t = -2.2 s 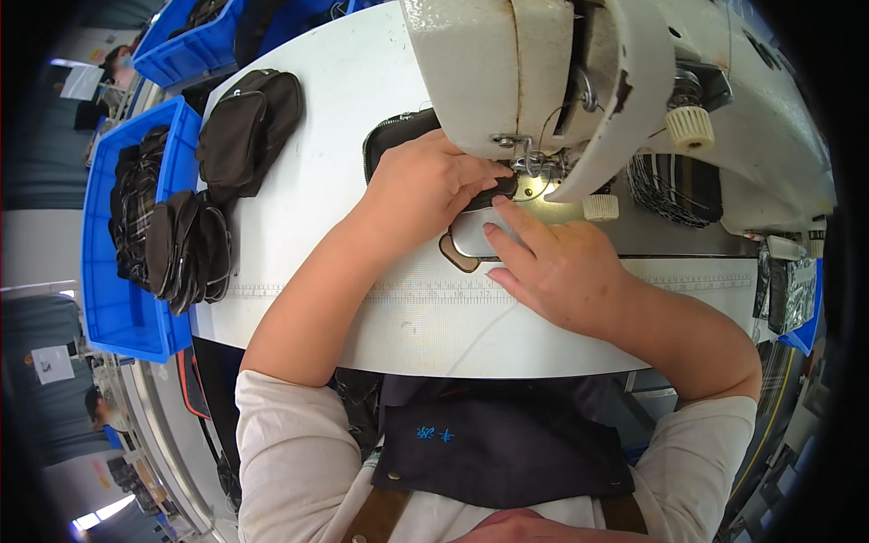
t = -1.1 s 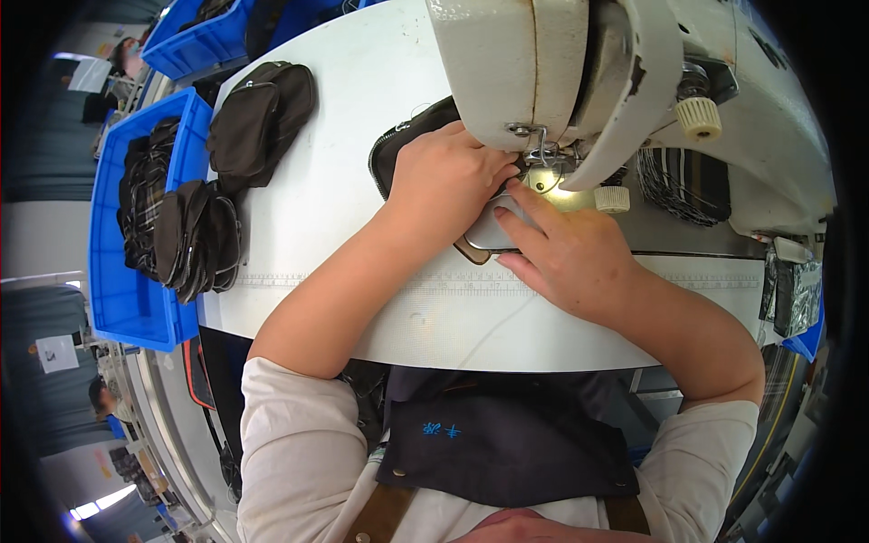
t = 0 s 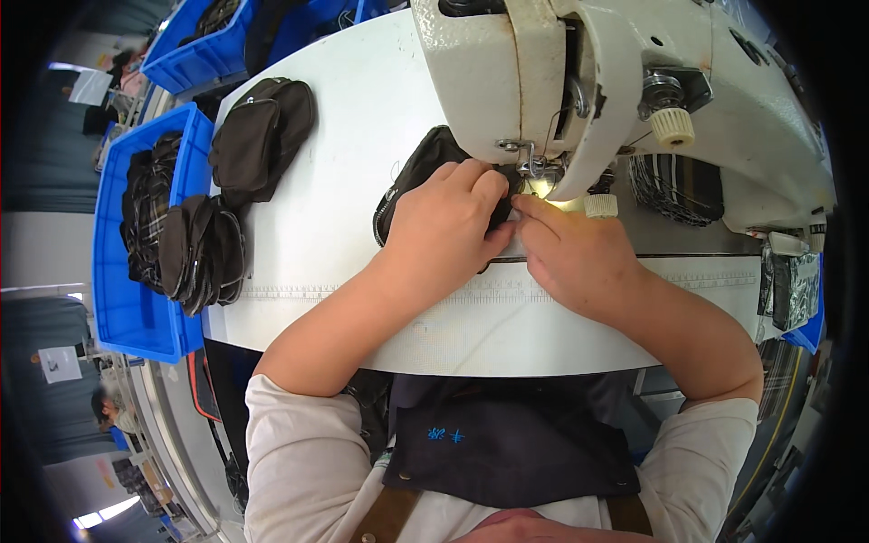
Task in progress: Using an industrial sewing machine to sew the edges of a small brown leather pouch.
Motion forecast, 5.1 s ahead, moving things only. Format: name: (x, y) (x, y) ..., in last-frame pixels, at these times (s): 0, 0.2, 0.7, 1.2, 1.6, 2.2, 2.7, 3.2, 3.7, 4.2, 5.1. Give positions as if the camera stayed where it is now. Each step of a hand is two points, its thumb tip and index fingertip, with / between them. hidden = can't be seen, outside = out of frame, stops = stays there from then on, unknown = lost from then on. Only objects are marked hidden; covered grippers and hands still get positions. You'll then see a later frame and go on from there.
small dark brown zippered pouch: (429, 163) (428, 159) (418, 159) (413, 174) (415, 170) (416, 173) (428, 171) (437, 163) (432, 167) (440, 168) (440, 167)
left hand: (499, 220)/(496, 192) (493, 213)/(490, 194) (495, 203)/(489, 189) (495, 205)/(500, 191) (495, 213)/(503, 196) (489, 209)/(505, 191) (500, 213)/(514, 193) (495, 223)/(507, 194) (495, 210)/(500, 181) (507, 207)/(500, 177) (489, 230)/(509, 202)
right hand: (535, 253)/(531, 236) (538, 251)/(530, 233) (533, 244)/(525, 215) (528, 259)/(525, 247) (531, 260)/(527, 247) (531, 262)/(525, 249) (538, 250)/(529, 236) (547, 226)/(521, 195) (554, 225)/(526, 191) (553, 216)/(531, 187) (522, 295)/(505, 259)

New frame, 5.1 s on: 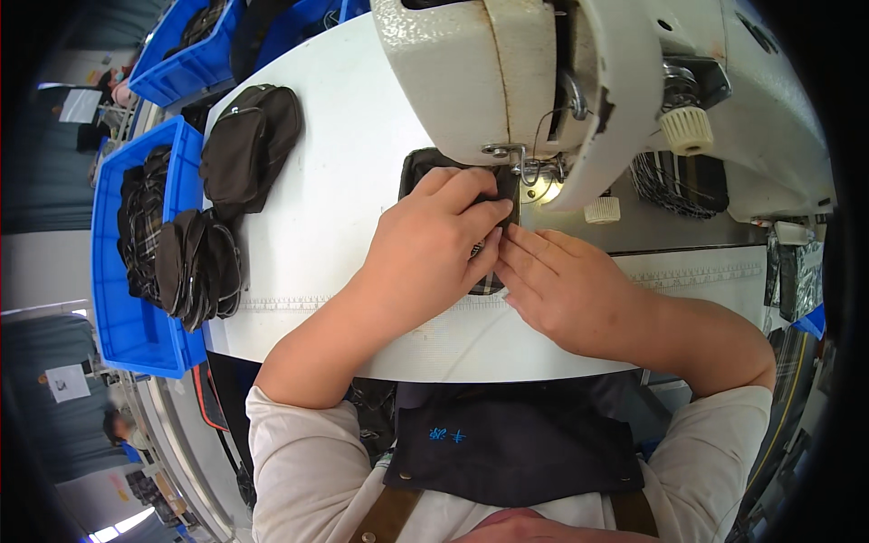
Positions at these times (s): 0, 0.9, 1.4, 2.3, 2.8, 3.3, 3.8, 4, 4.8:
small dark brown zippered pouch: (432, 168) (460, 184) (440, 162) (460, 170) (470, 191) (433, 158) (433, 148) (432, 147) (456, 160)
left hand: (487, 232)/(506, 202) (487, 265)/(511, 230) (487, 238)/(513, 201) (479, 226)/(510, 192) (478, 207)/(494, 193) (494, 231)/(505, 209) (498, 230)/(503, 211) (497, 215)/(507, 193) (436, 177)/(434, 137)
right hand: (523, 297)/(505, 261) (525, 307)/(519, 273) (528, 293)/(520, 253) (524, 277)/(505, 224) (522, 277)/(515, 249) (525, 282)/(518, 254) (524, 275)/(522, 251) (534, 269)/(517, 237) (529, 261)/(510, 225)

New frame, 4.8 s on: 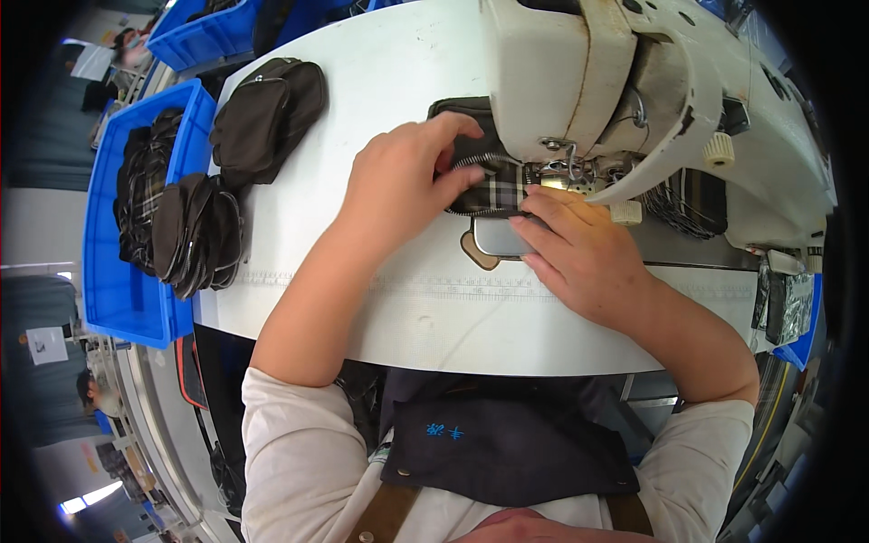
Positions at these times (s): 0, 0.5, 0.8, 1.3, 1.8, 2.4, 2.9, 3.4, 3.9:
small dark brown zippered pouch: (478, 155) (488, 150) (464, 148) (490, 176) (477, 164) (480, 161) (453, 138) (450, 138) (440, 138)
left hand: (456, 169)/(459, 130) (474, 154)/(462, 137) (524, 249)/(521, 234) (490, 210)/(487, 193) (509, 204)/(516, 191) (509, 212)/(514, 198) (494, 219)/(529, 199) (508, 211)/(526, 185) (494, 204)/(520, 176)
right hand: (536, 260)/(523, 224) (536, 258)/(525, 225) (532, 259)/(523, 230) (558, 218)/(550, 205) (536, 259)/(533, 244) (532, 266)/(534, 251) (536, 265)/(533, 243) (542, 251)/(545, 241) (542, 257)/(531, 230)

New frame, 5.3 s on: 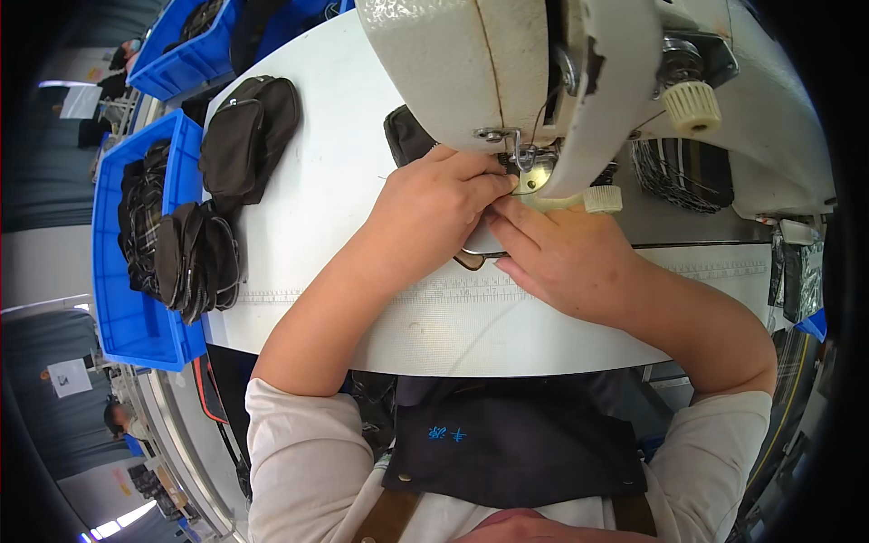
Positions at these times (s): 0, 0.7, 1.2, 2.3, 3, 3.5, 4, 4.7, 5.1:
small dark brown zippered pouch: (413, 141) (413, 139) (414, 150) (418, 155) (416, 153) (414, 148) (412, 157) (423, 172) (418, 166)
left hand: (476, 208)/(504, 182) (481, 198)/(503, 180) (488, 209)/(517, 174) (486, 219)/(509, 182) (487, 220)/(505, 178) (481, 222)/(499, 198) (479, 235)/(500, 196) (497, 230)/(516, 195) (497, 214)/(513, 186)
right hand: (506, 264)/(503, 220) (513, 261)/(512, 223) (518, 254)/(520, 226) (528, 255)/(527, 237) (523, 268)/(506, 230) (516, 281)/(493, 246) (515, 280)/(495, 247) (531, 285)/(521, 256) (534, 268)/(524, 241)

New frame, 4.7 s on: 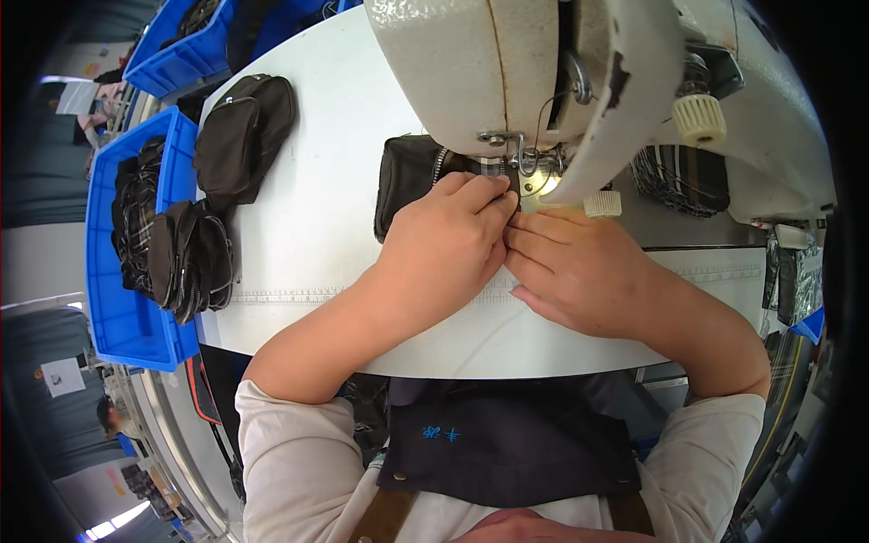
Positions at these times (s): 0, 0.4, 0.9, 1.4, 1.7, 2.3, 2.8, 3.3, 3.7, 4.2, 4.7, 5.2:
small dark brown zippered pouch: (418, 172) (413, 166) (415, 170) (416, 151) (416, 151) (472, 191) (487, 183) (490, 185) (408, 170) (403, 161) stops
left hand: (492, 231)/(511, 196) (492, 216)/(509, 188) (497, 224)/(512, 193) (498, 218)/(502, 187) (464, 218)/(475, 192) (477, 229)/(491, 228) (463, 225)/(484, 203) (474, 210)/(490, 195) (486, 228)/(505, 210) (488, 215)/(504, 195) (486, 218)/(500, 199) (491, 207)/(501, 187)
right hand: (526, 287)/(516, 258) (529, 270)/(519, 243) (530, 272)/(518, 243) (528, 262)/(525, 239) (526, 261)/(520, 236) (510, 286)/(498, 258) (507, 286)/(503, 254) (514, 273)/(503, 248) (523, 278)/(511, 256) (518, 267)/(512, 234) (518, 272)/(517, 244) (519, 257)/(518, 228)

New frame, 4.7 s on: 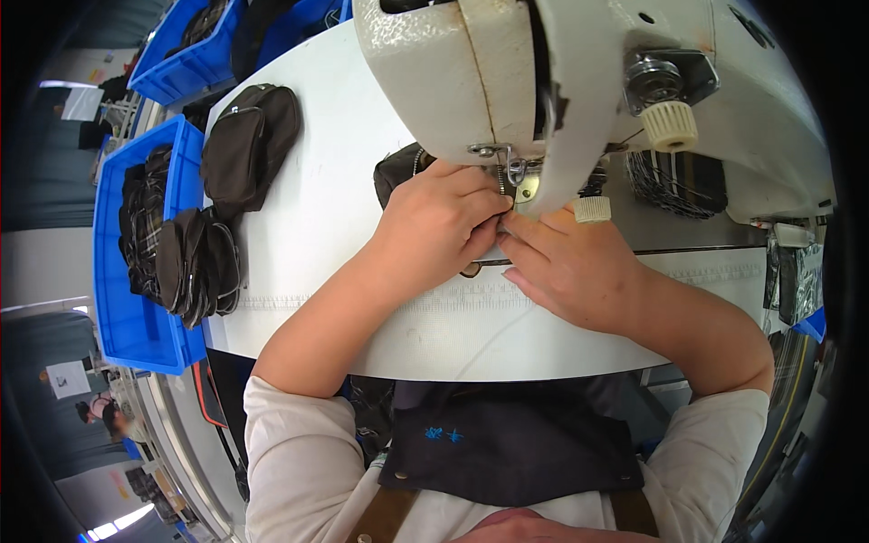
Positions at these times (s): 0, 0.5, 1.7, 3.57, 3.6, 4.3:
small dark brown zippered pouch: (405, 171) (406, 169) (413, 166) (478, 233) (480, 232) (457, 192)
left hand: (486, 224)/(499, 206) (490, 214)/(500, 194) (488, 215)/(506, 186) (485, 204)/(494, 183) (483, 203)/(491, 183) (477, 255)/(488, 238)
right hand: (518, 278)/(516, 250) (519, 263)/(517, 234) (532, 254)/(524, 232) (535, 268)/(527, 255) (536, 267)/(529, 254) (532, 249)/(529, 237)

